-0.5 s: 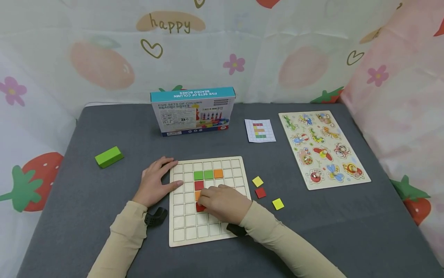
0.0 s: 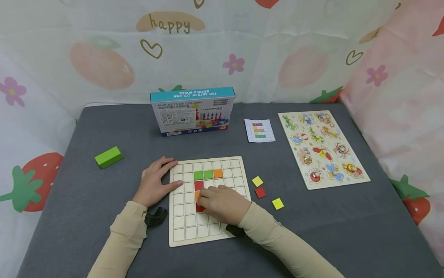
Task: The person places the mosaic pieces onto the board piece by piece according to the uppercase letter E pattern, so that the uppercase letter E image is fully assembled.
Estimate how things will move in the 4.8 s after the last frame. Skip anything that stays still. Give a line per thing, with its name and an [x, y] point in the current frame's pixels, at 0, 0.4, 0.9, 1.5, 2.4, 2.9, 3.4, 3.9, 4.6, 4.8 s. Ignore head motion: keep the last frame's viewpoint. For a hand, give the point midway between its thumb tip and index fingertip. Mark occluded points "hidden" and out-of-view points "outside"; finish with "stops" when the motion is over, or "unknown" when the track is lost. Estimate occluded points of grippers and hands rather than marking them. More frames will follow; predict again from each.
yellow square mosaic tile: [257, 181] [257, 181] [258, 182] [258, 179] [233, 191] [211, 213] [203, 219] stops
right hand: [201, 203] [221, 188] [253, 178] [252, 178] [231, 190] [209, 209] [203, 214] [201, 215] [243, 192] [257, 191]

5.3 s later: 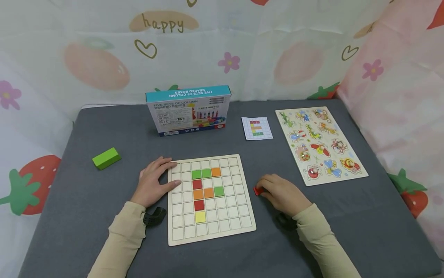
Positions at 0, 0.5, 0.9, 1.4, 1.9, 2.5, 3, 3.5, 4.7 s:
red square mosaic tile: [258, 190] [257, 190] [236, 202] [215, 212] [211, 215] stops
right hand: [254, 188] [252, 189] [234, 201] [215, 209] [211, 212] [212, 212] [248, 199] [268, 198] unknown

